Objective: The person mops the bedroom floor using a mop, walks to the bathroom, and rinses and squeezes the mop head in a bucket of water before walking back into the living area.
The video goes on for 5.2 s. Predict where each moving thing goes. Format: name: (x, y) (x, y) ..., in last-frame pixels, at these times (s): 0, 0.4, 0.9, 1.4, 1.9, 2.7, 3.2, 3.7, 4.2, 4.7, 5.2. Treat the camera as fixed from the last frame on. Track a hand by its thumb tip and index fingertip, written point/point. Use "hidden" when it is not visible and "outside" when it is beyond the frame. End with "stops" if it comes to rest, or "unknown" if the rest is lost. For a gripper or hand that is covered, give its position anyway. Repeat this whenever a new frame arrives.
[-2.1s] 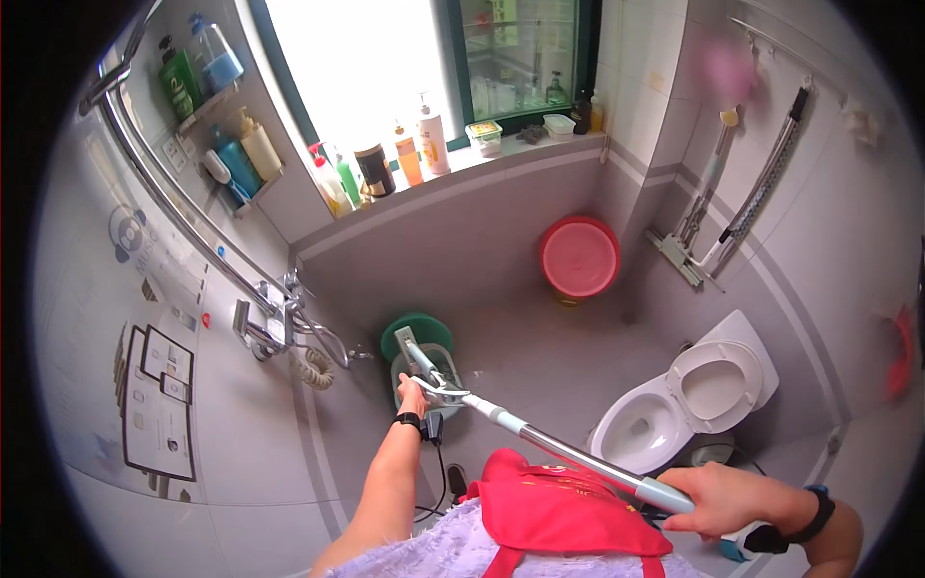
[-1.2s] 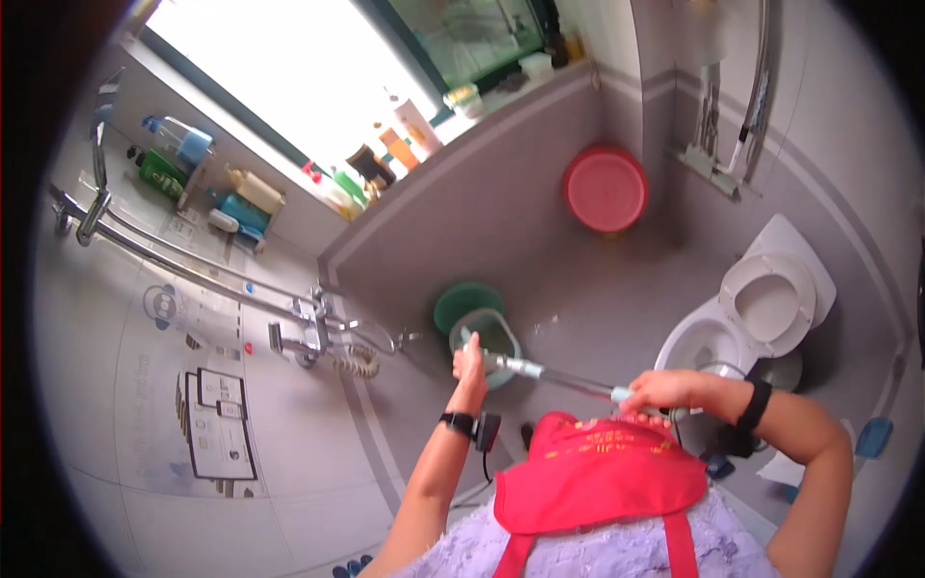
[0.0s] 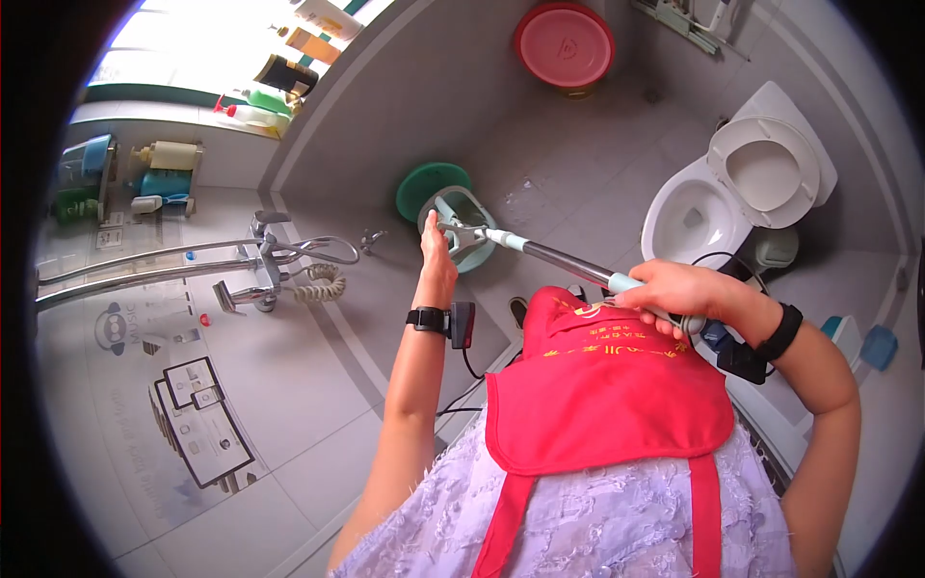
mint-green sponge mop with metal pole: (515, 241) (513, 256) (507, 257) (498, 254) (517, 261) (495, 252) (515, 264) (524, 264) (529, 263) (524, 248) (536, 232)
left hand: (430, 210)/(440, 215) (430, 211)/(444, 217) (427, 210)/(436, 212) (414, 214)/(417, 225) (447, 210)/(461, 215) (448, 208)/(469, 220) (494, 224)/(500, 234) (499, 231)/(508, 237) (503, 228)/(516, 235) (491, 211)/(503, 212) (506, 195)/(509, 186)
right hand: (625, 300)/(636, 311) (621, 320)/(634, 329) (615, 332)/(628, 338) (626, 363)/(623, 343) (691, 427)/(687, 382) (652, 366)/(649, 341) (629, 378)/(631, 367) (617, 388)/(622, 380) (621, 400)/(628, 386) (647, 416)/(633, 398) (683, 403)/(661, 393)

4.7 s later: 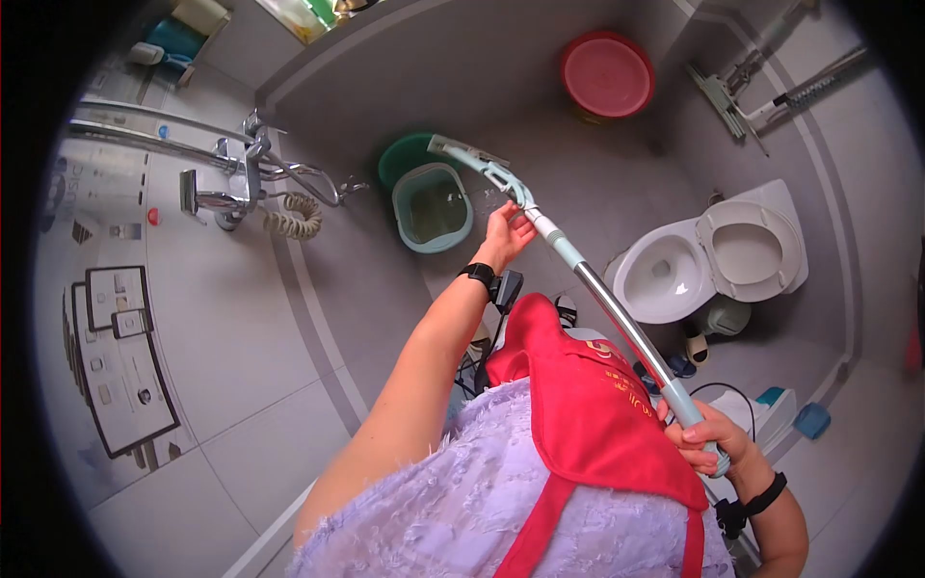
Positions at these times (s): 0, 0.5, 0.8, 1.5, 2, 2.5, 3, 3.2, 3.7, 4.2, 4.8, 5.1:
mint-green sponge mop with metal pole: (565, 250) (587, 239) (589, 237) (584, 241) (575, 250) (570, 258) (581, 281) (567, 283) (635, 363) (663, 520) outside outside
left hand: (511, 201)/(522, 206) (544, 192)/(547, 184) (546, 185)/(545, 176) (508, 173)/(537, 175) (512, 181)/(536, 183) (520, 191)/(528, 195) (546, 223)/(545, 235) (543, 236)/(540, 240) (558, 238)/(553, 238) (589, 274)/(586, 278) (648, 317)/(641, 320) (649, 369)/(643, 373)
right hand: (691, 433)/(672, 417) (707, 426)/(684, 416) (701, 430)/(682, 420) (679, 442)/(676, 426) (674, 423)/(683, 402) (666, 425)/(676, 405) (682, 424)/(697, 409) (659, 421)/(654, 427) (641, 472)/(641, 468) (637, 561)/(631, 563) outside outside

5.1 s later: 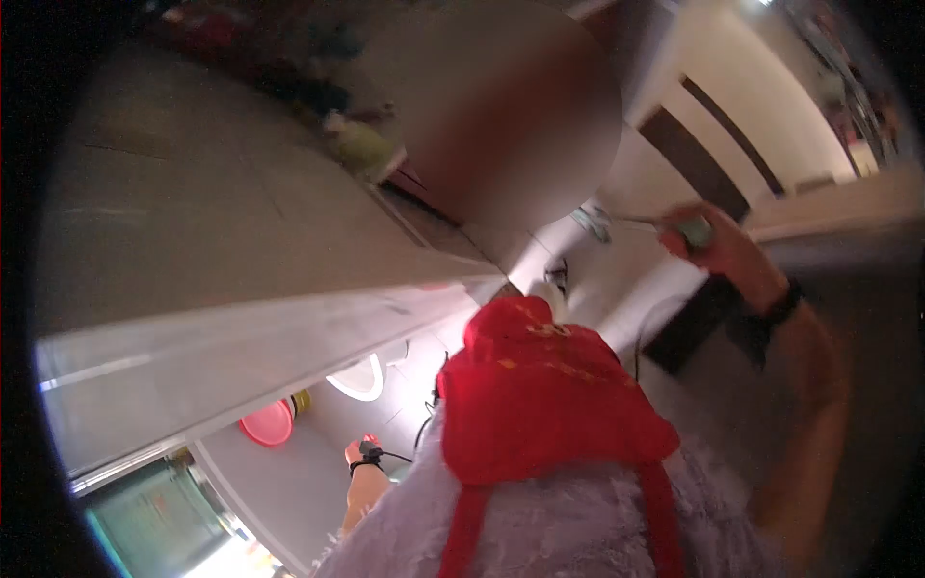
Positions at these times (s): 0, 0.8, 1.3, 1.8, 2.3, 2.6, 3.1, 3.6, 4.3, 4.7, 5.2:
mint-green sponge mop with metal pole: (619, 218) (740, 93) (785, 58) (788, 19) (796, 1) outside hidden hidden hidden hidden hidden
left hand: (354, 439)/(364, 435) (492, 269)/(493, 279) (550, 248)/(548, 257) (645, 136)/(647, 139) (713, 68)/(709, 71) (724, 48)/(721, 51) outside outside outside outside outside
right hand: (682, 210)/(673, 220) (776, 75)/(778, 82) (801, 46)/(802, 57) (809, 19)/(808, 25) unknown

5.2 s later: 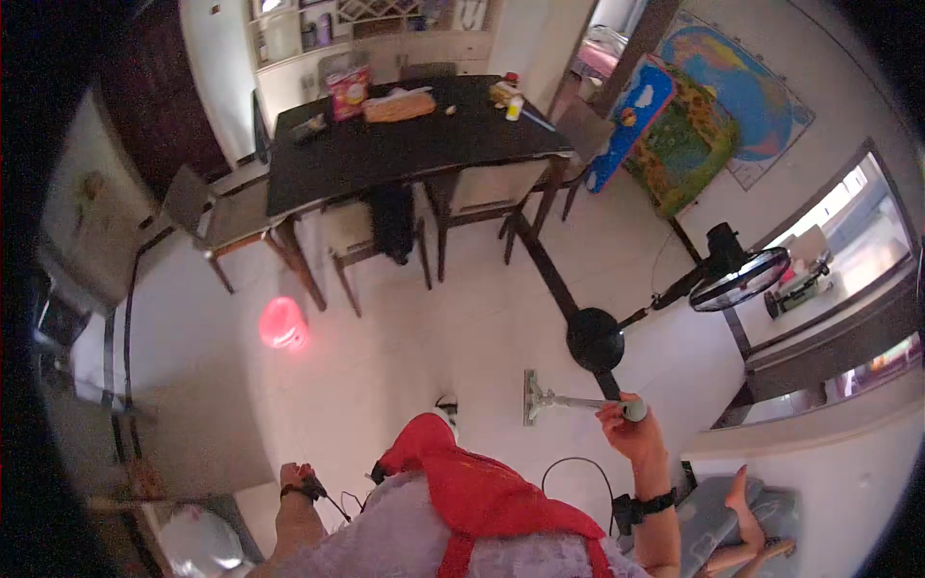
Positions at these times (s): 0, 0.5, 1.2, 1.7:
mint-green sponge mop with metal pole: (568, 402) (636, 242) (654, 142) (650, 114)
left hand: (296, 459)/(297, 463) (486, 197)/(489, 201) (596, 127)/(598, 130) (640, 119)/(641, 123)
right hand: (625, 395)/(622, 405) (662, 234)/(661, 237) (663, 139)/(662, 141) (655, 104)/(653, 106)

